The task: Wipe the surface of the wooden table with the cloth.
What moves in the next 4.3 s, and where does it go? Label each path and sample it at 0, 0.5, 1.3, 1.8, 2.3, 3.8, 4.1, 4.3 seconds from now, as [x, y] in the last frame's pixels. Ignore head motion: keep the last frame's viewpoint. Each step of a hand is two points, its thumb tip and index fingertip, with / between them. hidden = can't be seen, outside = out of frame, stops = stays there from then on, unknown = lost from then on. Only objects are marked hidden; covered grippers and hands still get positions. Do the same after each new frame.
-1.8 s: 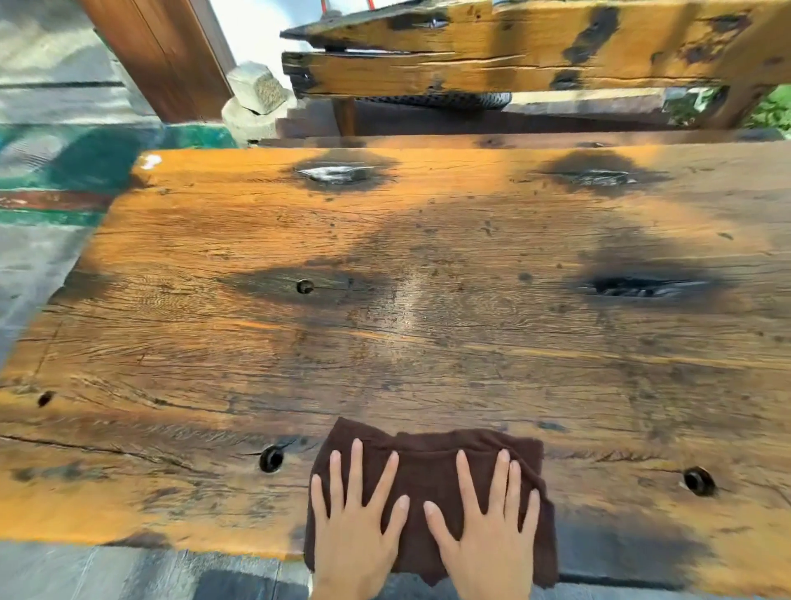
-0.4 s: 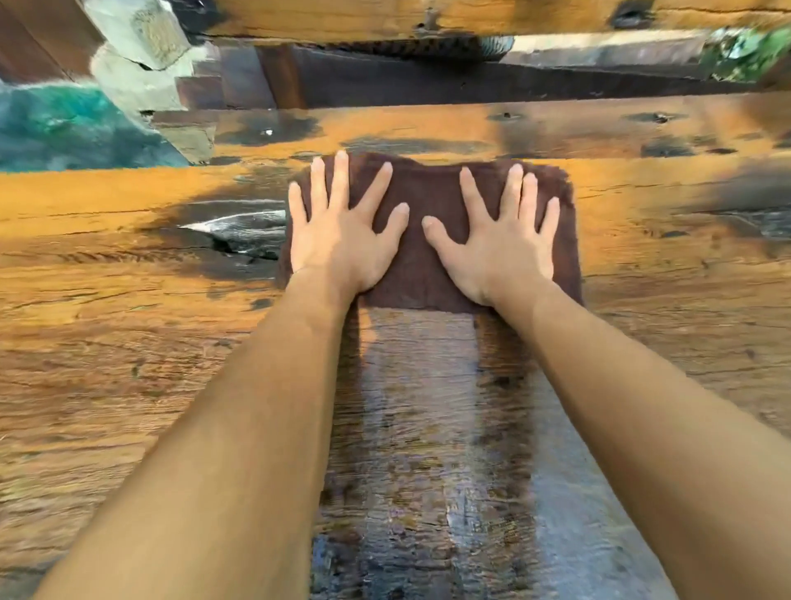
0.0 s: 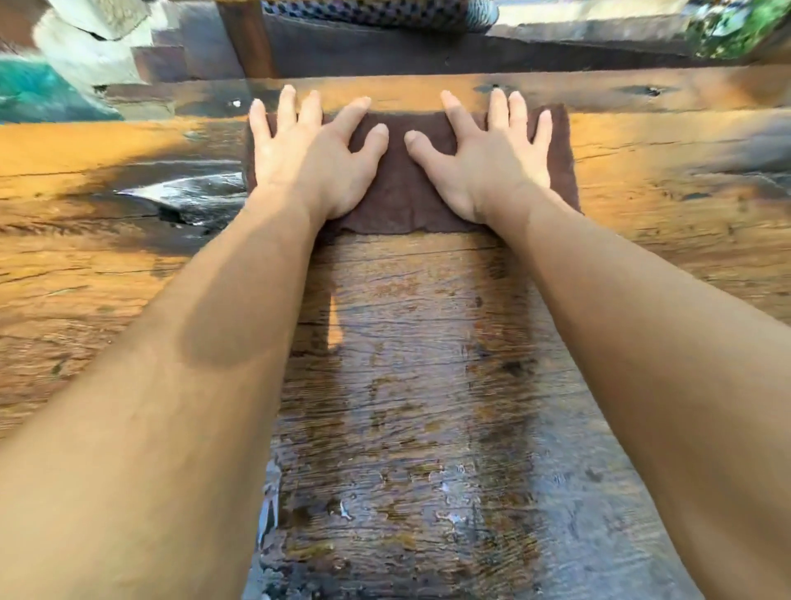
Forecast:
brown cloth: [408, 171] [417, 204] outside outside outside [232, 228] [243, 183] [245, 176]
left hand: [381, 133]/[362, 108] [390, 208]/[367, 150] outside unknown
right hand: [413, 139]/[448, 99] [419, 205]/[451, 148] outside unknown

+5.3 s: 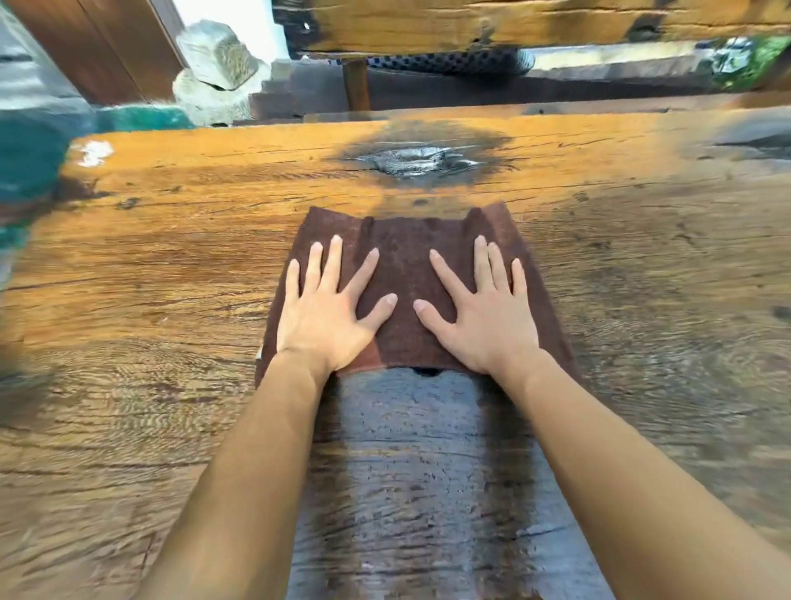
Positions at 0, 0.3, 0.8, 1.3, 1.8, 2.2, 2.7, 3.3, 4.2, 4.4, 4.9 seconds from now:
brown cloth: [410, 297] [410, 434] outside outside outside [325, 510] [286, 243] [290, 162] [241, 301] [222, 377] outside
left hand: [390, 296]/[373, 247] [382, 446]/[362, 375] outside outside outside [301, 476]/[273, 409] [264, 220]/[244, 183] [266, 136]/[256, 110] [215, 304]/[208, 256] [193, 387]/[190, 325] outside
right hand: [421, 300]/[437, 248] [422, 444]/[440, 369] outside outside outside/[403, 594] [336, 507]/[363, 421] [292, 228]/[315, 184] [280, 136]/[312, 113] [238, 315]/[279, 258] [221, 397]/[269, 327] outside

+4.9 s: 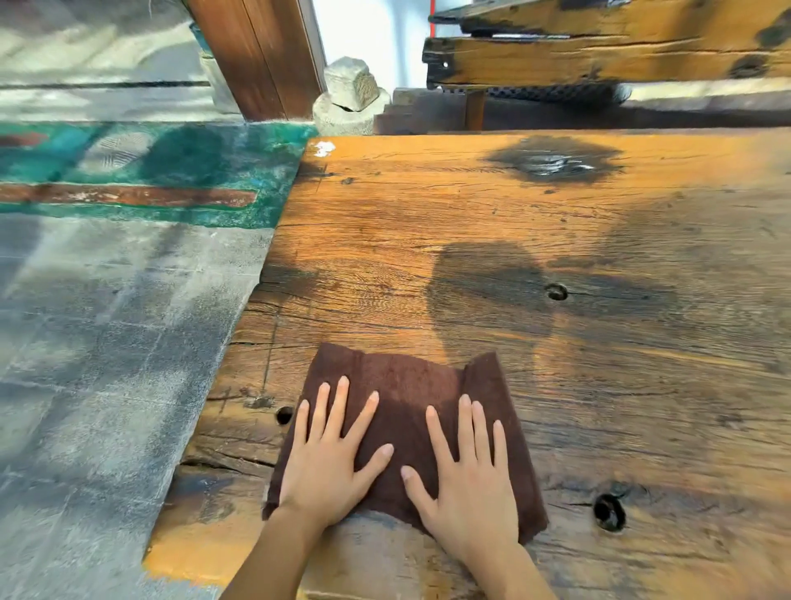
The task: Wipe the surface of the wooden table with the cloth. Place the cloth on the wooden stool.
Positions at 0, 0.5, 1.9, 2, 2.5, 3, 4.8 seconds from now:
brown cloth: [405, 439] [409, 533] [377, 248] [374, 224] [377, 160] [368, 163] [261, 536]
left hand: [384, 446]/[370, 394] [380, 571]/[359, 506] [360, 234]/[349, 208] [359, 211]/[349, 187] [357, 143]/[352, 128] [346, 157]/[343, 138] [197, 589]/[167, 545]
right hand: [409, 472]/[435, 414] [415, 598]/[441, 514] [378, 238]/[400, 209] [375, 213]/[398, 186] [367, 145]/[391, 128] [361, 163]/[385, 141] [250, 593]/[265, 536]

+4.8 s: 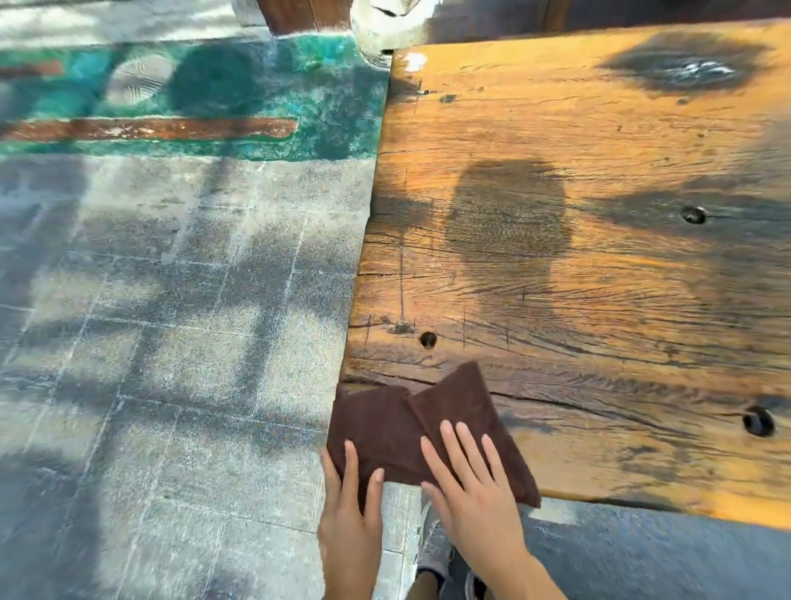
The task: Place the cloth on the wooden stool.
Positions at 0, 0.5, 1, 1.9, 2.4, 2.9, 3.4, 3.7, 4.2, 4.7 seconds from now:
brown cloth: [426, 439] [702, 516] outside hidden hidden hidden hidden hidden hidden hidden

